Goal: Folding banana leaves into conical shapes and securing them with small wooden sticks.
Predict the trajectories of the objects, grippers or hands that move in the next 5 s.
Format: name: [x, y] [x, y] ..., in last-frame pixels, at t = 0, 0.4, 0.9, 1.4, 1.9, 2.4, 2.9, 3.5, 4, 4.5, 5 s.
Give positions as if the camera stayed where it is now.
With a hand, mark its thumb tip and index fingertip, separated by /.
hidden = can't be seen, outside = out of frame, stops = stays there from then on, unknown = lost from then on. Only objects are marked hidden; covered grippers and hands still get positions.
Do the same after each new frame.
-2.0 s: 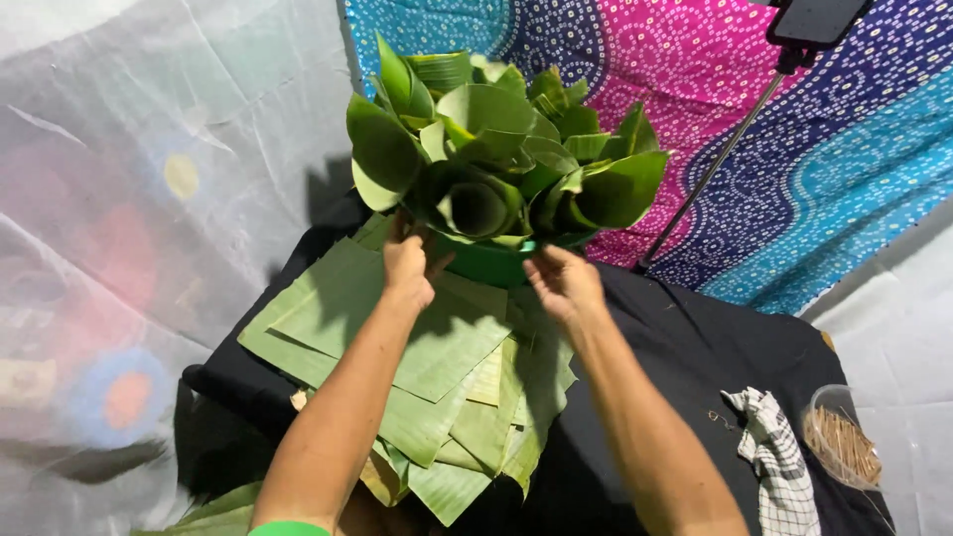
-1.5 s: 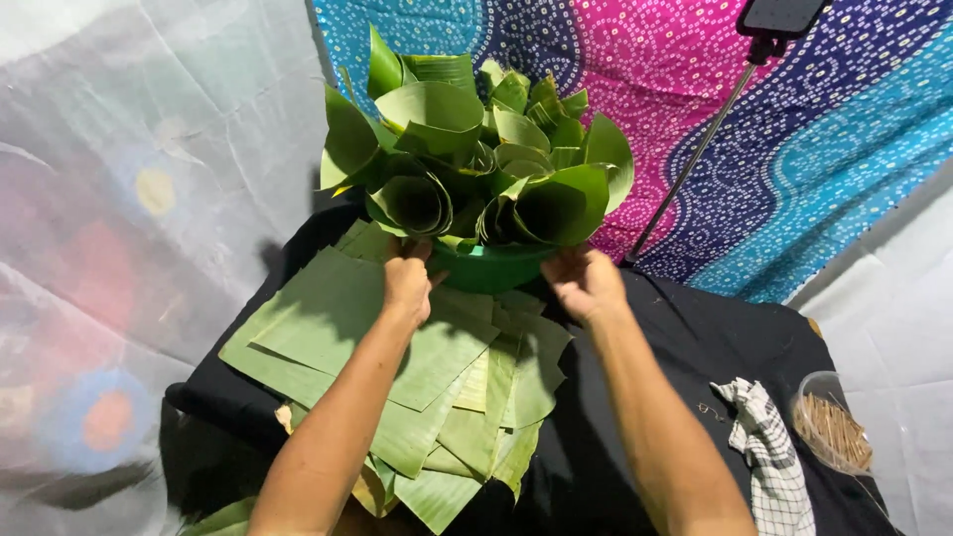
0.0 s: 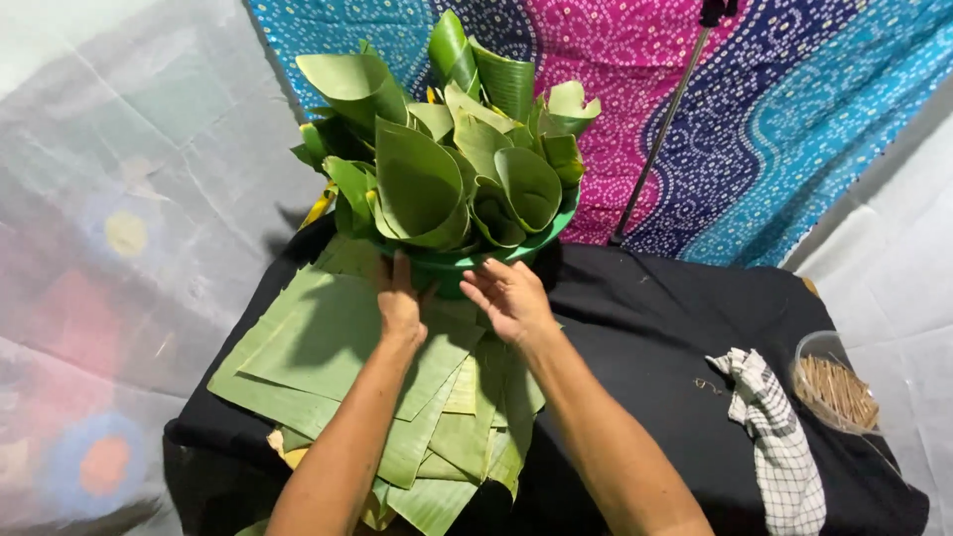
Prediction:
cut banana leaf sheet: [354, 339] [354, 339] [354, 339] [354, 339] [354, 339] [354, 339] [356, 329] [581, 373] [637, 357] [625, 380] [642, 405]
white checked cloth: [774, 438] [774, 438] [774, 438] [774, 438] [774, 438] [774, 438] [774, 438] [774, 438] [774, 438] [765, 394] [805, 389]
left hand: [399, 246]/[384, 245] [407, 249]/[389, 247] [377, 232]/[389, 239] [437, 380]/[414, 333] [446, 388]/[432, 344] [427, 389]/[449, 353] [419, 391]/[426, 355] [481, 384]/[450, 344] [660, 505]/[628, 458] [567, 434]/[561, 422] [558, 418]/[553, 390]
right hand: [492, 258]/[501, 261] [546, 222]/[549, 225] [493, 249]/[499, 251] [532, 339]/[535, 334] [474, 355]/[479, 345] [473, 356]/[486, 348] [456, 341]/[462, 338] [664, 367]/[667, 364] [680, 429]/[688, 433] [738, 438]/[766, 429] [803, 403]/[824, 374]

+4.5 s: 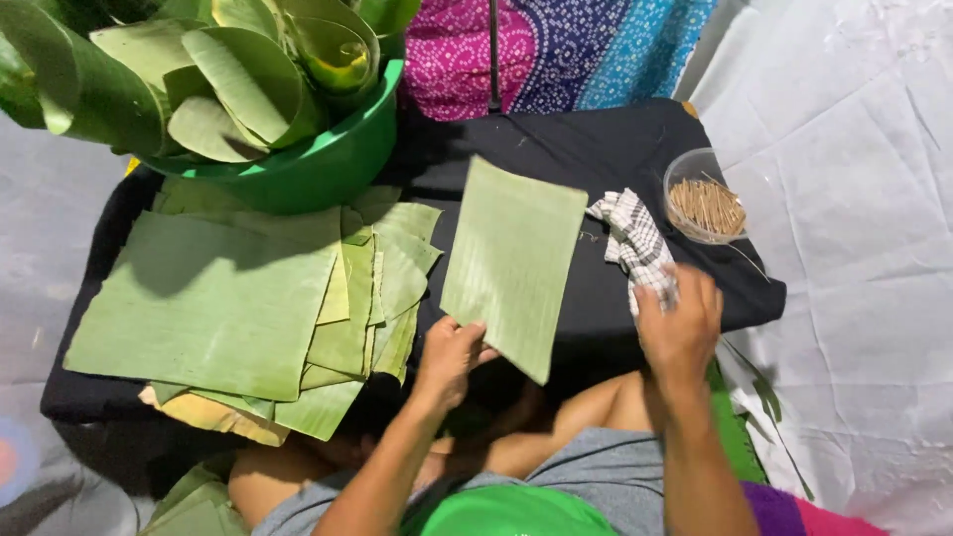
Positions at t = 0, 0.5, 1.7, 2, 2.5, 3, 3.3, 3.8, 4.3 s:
cut banana leaf sheet: [514, 265] [526, 285] [519, 271] [548, 259] [521, 279] [524, 271] [526, 255] [547, 280] [566, 265]
white checked cloth: [637, 246] [659, 230] [580, 213] [469, 269] [554, 224] [574, 215] [623, 197] [614, 223] [530, 253]
left hand: [481, 329]/[478, 320] [465, 317]/[459, 292] [458, 299]/[433, 265] [464, 302]/[435, 263] [458, 294]/[439, 266] [463, 298]/[446, 270] [459, 280]/[462, 249] [482, 328]/[510, 320] [480, 327]/[492, 310]
right hand: [629, 294]/[652, 279] [671, 245]/[686, 213] [566, 227]/[567, 200] [467, 299]/[459, 265] [533, 246]/[533, 222] [552, 241]/[550, 216] [637, 195]/[631, 195] [633, 250]/[631, 226] [517, 284]/[516, 251]

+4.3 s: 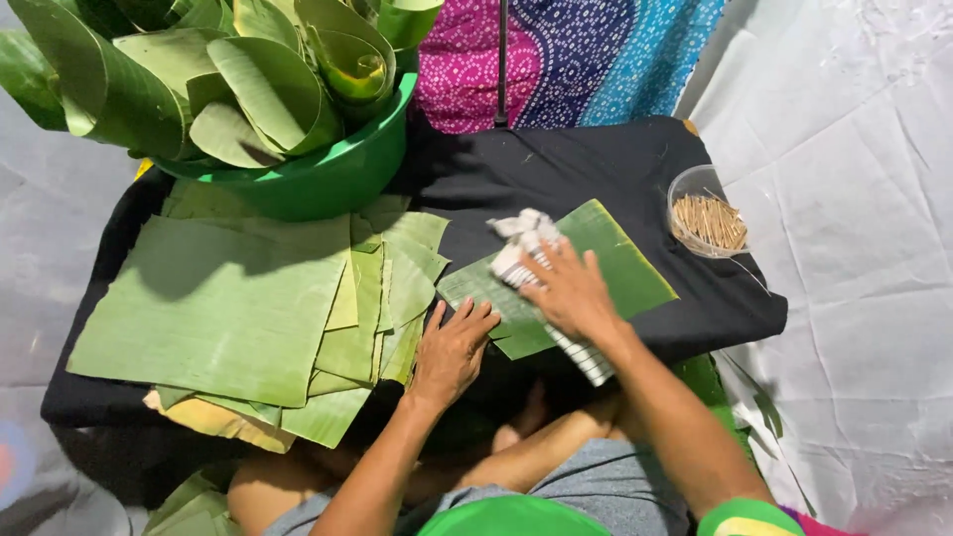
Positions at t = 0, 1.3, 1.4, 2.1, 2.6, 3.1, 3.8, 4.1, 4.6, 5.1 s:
cut banana leaf sheet: [573, 271] [570, 272] [571, 273] [570, 269] [583, 272] [556, 282] [510, 281] [542, 275] [548, 279] [548, 291]
white checked cloth: [536, 261] [482, 271] [492, 256] [497, 257] [520, 241] [613, 221] [625, 214] stops
left hand: [487, 332]/[498, 316] [507, 346]/[506, 338] [511, 346]/[509, 334] [517, 349]/[516, 340] [532, 363]/[524, 340] [515, 346]/[523, 332] [415, 266]/[418, 249] [461, 245]/[453, 227] [549, 298]/[544, 273] [533, 275]/[532, 263]
right hand: [523, 291]/[521, 259] [486, 311]/[473, 289] [493, 299]/[484, 274] [492, 305]/[482, 276] [497, 292]/[490, 262] [583, 259]/[585, 235] [635, 201]/[618, 192] [662, 256]/[649, 277] [614, 269]/[616, 250] [612, 285]/[585, 254]

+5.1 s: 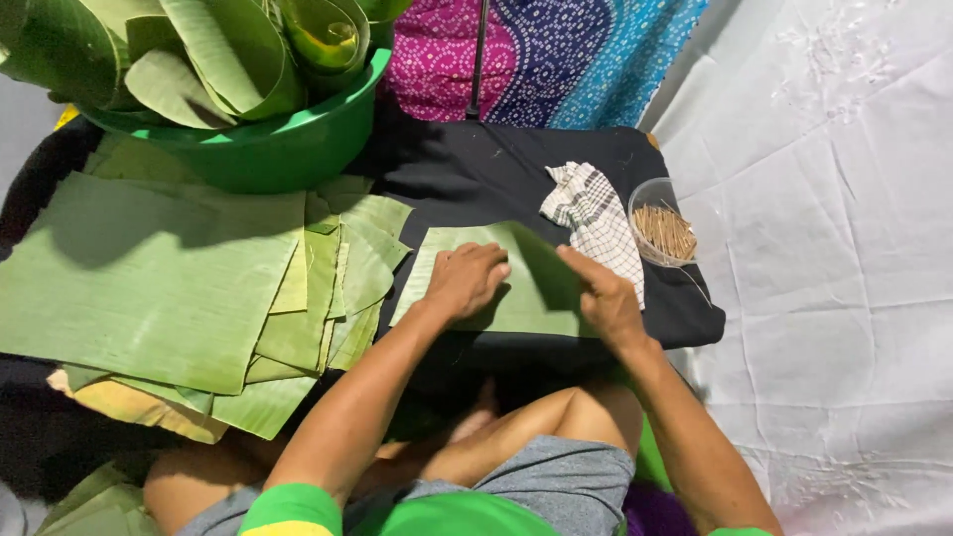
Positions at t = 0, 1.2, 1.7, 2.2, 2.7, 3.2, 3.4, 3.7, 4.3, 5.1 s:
cut banana leaf sheet: [518, 283] [511, 289] [519, 304] [522, 303] [515, 315] [543, 271] [545, 275] [552, 263] [536, 281] [503, 273]
left hand: [504, 266]/[504, 253] [489, 248]/[501, 237] [498, 262]/[493, 264] [488, 271]/[492, 265] [490, 313]/[497, 288] [517, 286]/[518, 266] [524, 299]/[508, 252] [522, 308]/[516, 249] [517, 288]/[506, 222] [515, 292]/[509, 291]
right hand: [582, 282]/[559, 249] [574, 272]/[559, 265] [579, 324]/[603, 297] [571, 314]/[575, 310] [569, 345]/[567, 338] [561, 364]/[560, 341] [564, 333]/[541, 315] [564, 282]/[522, 301] [513, 322]/[525, 328] [534, 306]/[536, 263]

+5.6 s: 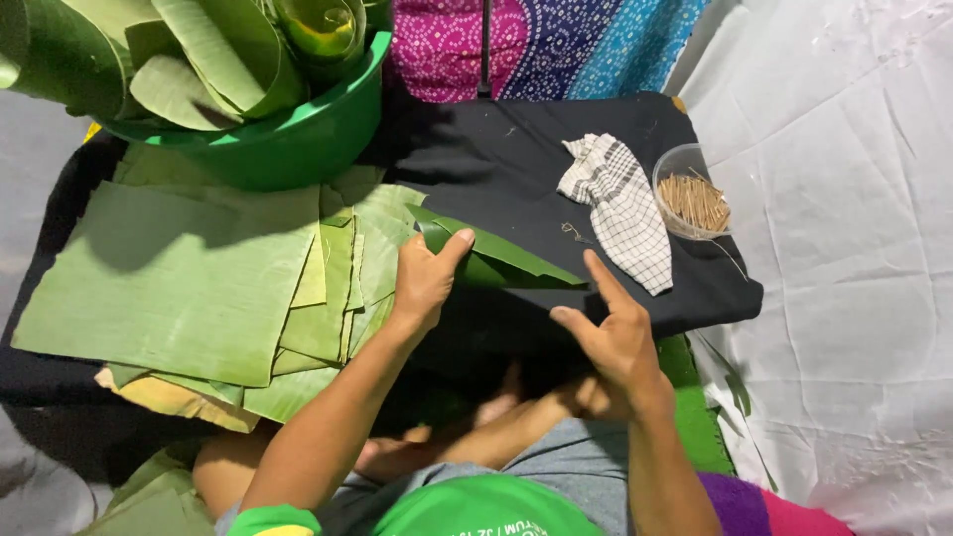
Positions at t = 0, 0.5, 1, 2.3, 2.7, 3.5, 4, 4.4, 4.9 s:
cut banana leaf sheet: [491, 259] [492, 274] [489, 274] [481, 280] [483, 287] [510, 284] [525, 273] [592, 248] [588, 253]
left hand: [467, 237]/[468, 242] [505, 268]/[500, 271] [500, 300]/[496, 285] [506, 299]/[490, 292] [508, 310]/[494, 296] [517, 299]/[497, 269] [531, 291]/[511, 269] [599, 268]/[577, 243] [600, 271]/[578, 246]
right hand: [551, 317]/[581, 257] [537, 302]/[522, 276] [528, 300]/[512, 274] [522, 314]/[517, 277] [524, 313]/[524, 274] [555, 307]/[591, 259] [695, 236]/[700, 229] [684, 213]/[680, 206] [677, 207]/[677, 205]

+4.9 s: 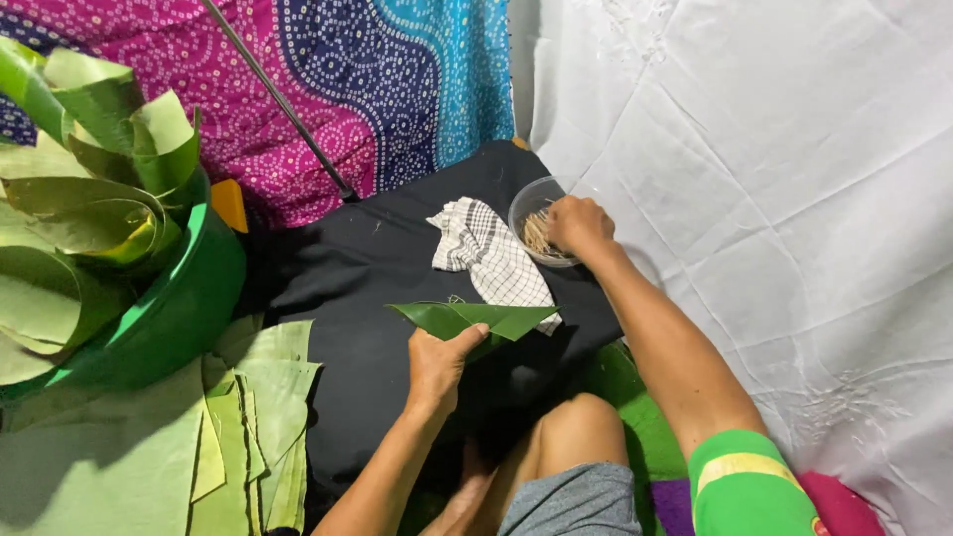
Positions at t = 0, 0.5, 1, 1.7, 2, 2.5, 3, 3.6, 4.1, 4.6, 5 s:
cut banana leaf sheet: [471, 319] [447, 316] [386, 353] [342, 396] [344, 401] [348, 407] [344, 402] [338, 394] [338, 398] [345, 401] [352, 399]
small wooden stick: hidden hidden [417, 362] [372, 404] [375, 407] [381, 409] [377, 405] [375, 406] stops
left hand: [486, 333]/[461, 313] [461, 334]/[436, 312] [403, 365]/[380, 346] [380, 399]/[352, 385] [378, 404]/[350, 390] [399, 407]/[370, 398] [379, 407]/[349, 391] [363, 403]/[333, 392] [365, 409]/[337, 400] [371, 409]/[349, 398] [376, 414]/[351, 404]
right hand: [553, 232]/[554, 229] [527, 288]/[514, 269] [438, 369]/[420, 364] [392, 406]/[377, 405] [399, 408]/[379, 406] [399, 409]/[385, 408] [392, 411]/[380, 407] [403, 406]/[390, 395] [384, 404]/[380, 398] stops

